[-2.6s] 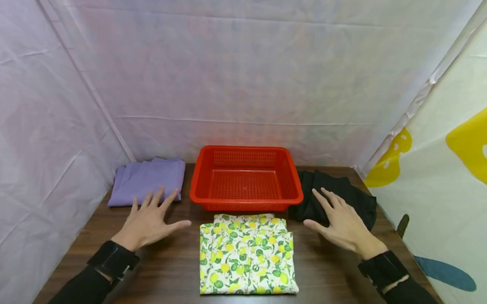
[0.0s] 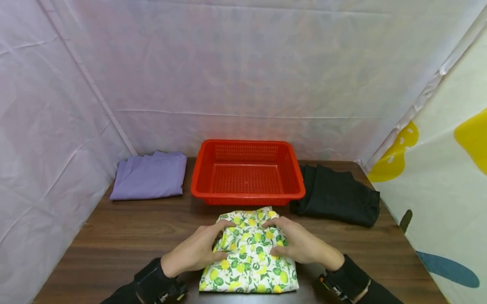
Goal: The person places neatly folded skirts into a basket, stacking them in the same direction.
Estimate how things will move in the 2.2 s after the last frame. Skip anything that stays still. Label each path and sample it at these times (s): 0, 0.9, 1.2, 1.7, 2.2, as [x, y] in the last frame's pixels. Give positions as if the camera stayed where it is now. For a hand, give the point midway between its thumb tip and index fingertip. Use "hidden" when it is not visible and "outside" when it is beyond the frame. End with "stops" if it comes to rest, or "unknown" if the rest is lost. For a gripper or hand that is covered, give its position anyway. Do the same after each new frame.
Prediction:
lemon-print folded skirt: [248, 250] [253, 227] [254, 207] [252, 173] [250, 162]
left hand: [231, 241] [230, 219] [230, 199] [230, 165] [231, 153]
right hand: [263, 237] [273, 215] [273, 193] [269, 161] [264, 151]

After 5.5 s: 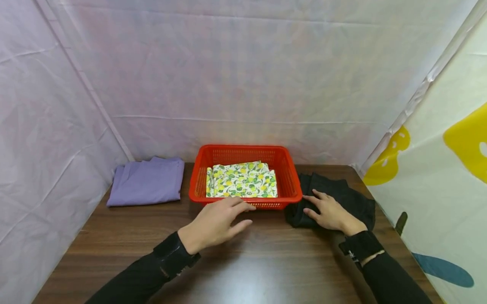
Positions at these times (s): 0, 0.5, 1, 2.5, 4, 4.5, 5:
black pleated folded skirt: [332, 202] [333, 220] [328, 240] [252, 248] stops
left hand: [251, 217] [280, 234] [293, 245] [225, 250] [201, 226] [205, 229] [215, 229]
right hand: [301, 203] [301, 221] [297, 238] [234, 252] [286, 233] [291, 231] [274, 230]

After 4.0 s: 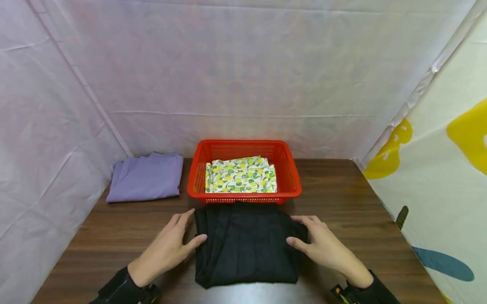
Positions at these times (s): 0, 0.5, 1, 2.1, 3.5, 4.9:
black pleated folded skirt: [248, 244] [248, 244] [248, 244] [249, 246] [258, 207] [247, 160]
left hand: [200, 222] [204, 225] [214, 225] [227, 232] [231, 194] [226, 146]
right hand: [285, 228] [291, 227] [273, 225] [262, 230] [276, 193] [262, 148]

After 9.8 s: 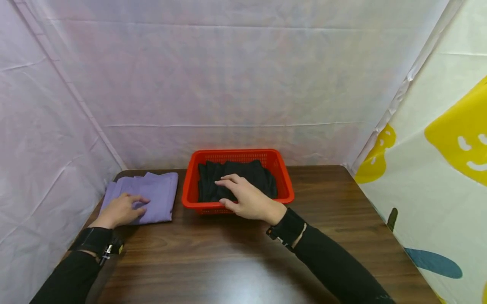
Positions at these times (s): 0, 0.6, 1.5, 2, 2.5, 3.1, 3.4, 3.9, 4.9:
lavender folded skirt: [139, 198] [140, 209] [150, 232] [157, 241] [174, 247] [202, 253] [223, 254] [241, 247] [240, 247]
left hand: [147, 205] [145, 217] [151, 238] [159, 248] [164, 243] [188, 251] [207, 255] [223, 254] [212, 244]
right hand: [217, 192] [199, 204] [176, 249] [179, 252] [196, 256] [226, 254] [246, 253] [260, 244] [262, 230]

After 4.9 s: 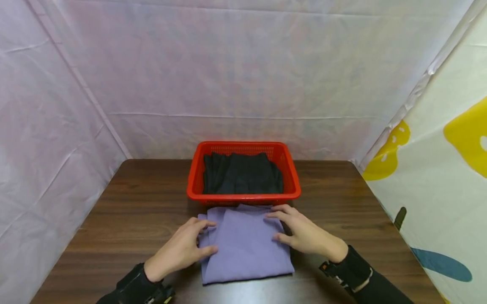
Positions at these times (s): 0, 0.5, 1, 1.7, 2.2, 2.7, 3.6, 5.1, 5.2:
lavender folded skirt: [244, 242] [244, 243] [245, 243] [248, 244] [251, 244] [251, 244] [253, 241] [249, 181] [248, 177]
left hand: [217, 238] [207, 234] [215, 232] [228, 232] [234, 233] [238, 240] [238, 240] [228, 177] [226, 173]
right hand: [267, 226] [282, 221] [279, 224] [267, 225] [268, 222] [263, 231] [270, 229] [269, 172] [267, 167]

